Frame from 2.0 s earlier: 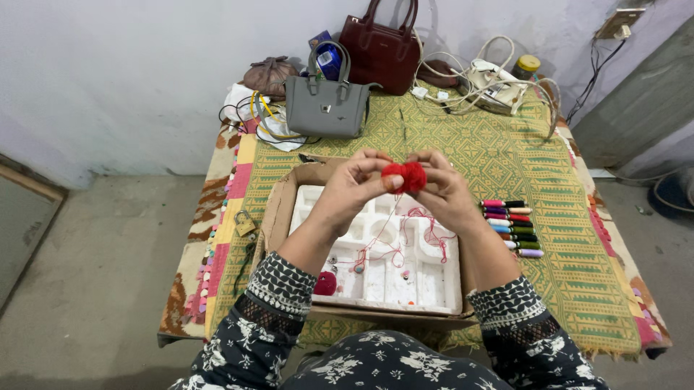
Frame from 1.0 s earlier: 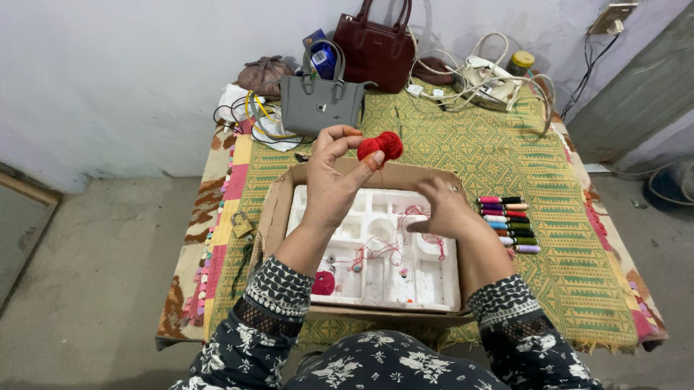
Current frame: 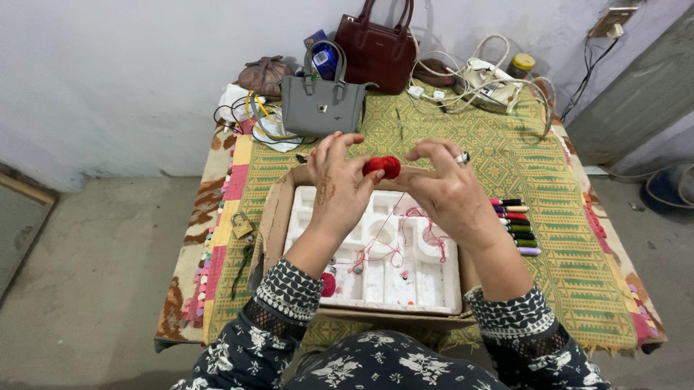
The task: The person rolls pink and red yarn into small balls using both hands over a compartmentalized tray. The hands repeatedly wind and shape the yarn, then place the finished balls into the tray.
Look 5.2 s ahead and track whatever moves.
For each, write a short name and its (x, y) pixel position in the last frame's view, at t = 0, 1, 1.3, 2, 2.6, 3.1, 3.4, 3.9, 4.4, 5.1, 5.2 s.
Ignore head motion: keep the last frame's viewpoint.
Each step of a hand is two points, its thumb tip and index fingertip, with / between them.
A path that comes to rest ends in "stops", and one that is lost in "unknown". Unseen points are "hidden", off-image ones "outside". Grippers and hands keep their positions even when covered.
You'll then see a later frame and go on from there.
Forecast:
red yarn ball: (383, 167) (392, 167) (372, 168) (398, 182) (371, 175) (391, 176) (371, 167) (389, 199) (368, 173) (398, 177) (393, 167)
left hand: (382, 176)/(374, 164) (393, 177)/(380, 165) (374, 180)/(365, 165) (392, 191)/(395, 175) (372, 183)/(363, 173) (387, 186)/(385, 173) (372, 177)/(361, 163) (385, 201)/(382, 193) (372, 181)/(359, 173) (393, 187)/(390, 175) (391, 175)/(384, 163)
right hand: (405, 189)/(399, 178) (388, 198)/(385, 184) (397, 191)/(397, 184) (393, 190)/(391, 177) (403, 174)/(405, 163) (387, 190)/(385, 173) (383, 198)/(382, 189) (398, 190)/(393, 181) (392, 201)/(391, 192) stops

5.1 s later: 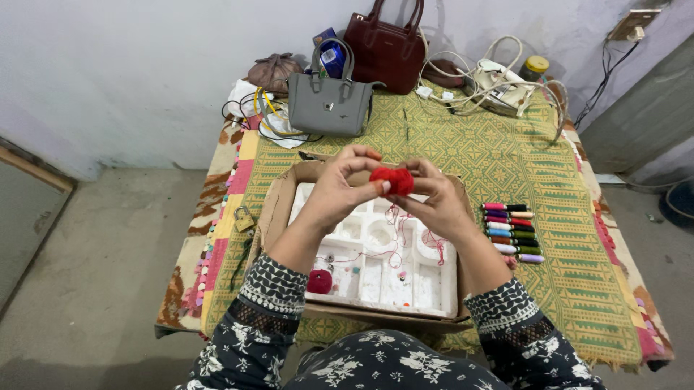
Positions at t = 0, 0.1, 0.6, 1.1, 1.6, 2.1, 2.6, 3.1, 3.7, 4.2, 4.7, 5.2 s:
red yarn ball: (393, 180) (388, 170) (391, 153) (368, 129) (369, 127) (381, 131) (365, 120) (378, 128) (380, 127) (378, 128) stops
left hand: (387, 189)/(384, 177) (386, 178)/(379, 165) (388, 161)/(380, 150) (368, 139)/(359, 128) (369, 136)/(360, 126) (379, 142)/(371, 129) (365, 133)/(356, 120) (377, 139)/(367, 126) (379, 140)/(372, 126) (378, 141)/(368, 127) stops
right hand: (391, 201)/(388, 186) (389, 205)/(385, 190) (383, 227)/(389, 189) (397, 232)/(398, 229) (408, 243)/(402, 213) (362, 221)/(365, 197) (393, 229)/(396, 227) (383, 222)/(379, 190) (381, 222)/(381, 215) (387, 234)/(381, 199) (372, 220)/(373, 215) (394, 239)/(388, 219)

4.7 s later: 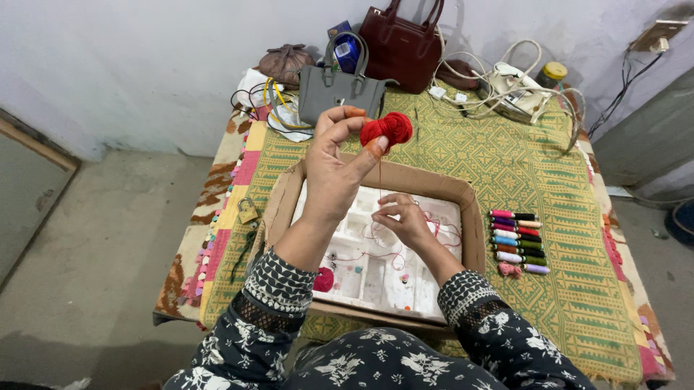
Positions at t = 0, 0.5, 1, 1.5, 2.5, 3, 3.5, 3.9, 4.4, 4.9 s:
red yarn ball: (386, 131) (386, 128) (396, 155) (387, 157) (392, 163) (391, 182) (396, 168) (386, 174) (409, 192) (384, 158)
left hand: (385, 145)/(376, 130) (385, 143)/(375, 126) (392, 167)/(384, 152) (387, 167)/(374, 157) (393, 172)/(380, 160) (388, 192)/(384, 177) (395, 176)/(385, 163) (387, 185)/(378, 172) (401, 202)/(403, 188) (387, 169)/(371, 155)
right hand: (376, 220)/(377, 216) (397, 241)/(392, 220) (396, 193)/(397, 151) (395, 191)/(394, 179) (394, 196)/(390, 180) (408, 177)/(409, 164) (395, 198)/(393, 182) (405, 188)/(411, 175) (408, 179)/(407, 166) (401, 200)/(400, 193)

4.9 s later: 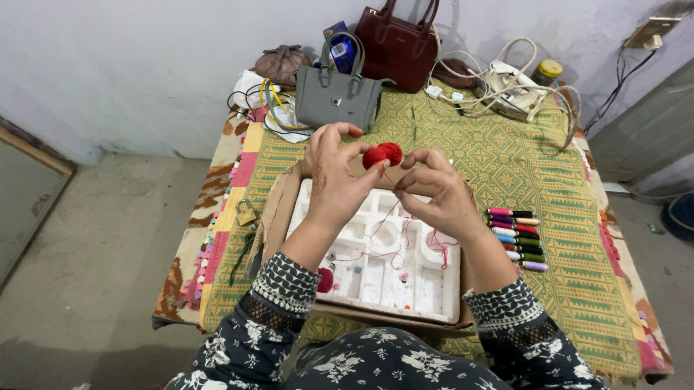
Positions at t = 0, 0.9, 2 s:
red yarn ball: (383, 156) (407, 178) (402, 195)
left hand: (386, 167)/(370, 153) (404, 192)/(397, 171) (395, 205)/(396, 186)
right hand: (401, 197)/(399, 190) (403, 185)/(403, 168) (411, 170)/(411, 158)

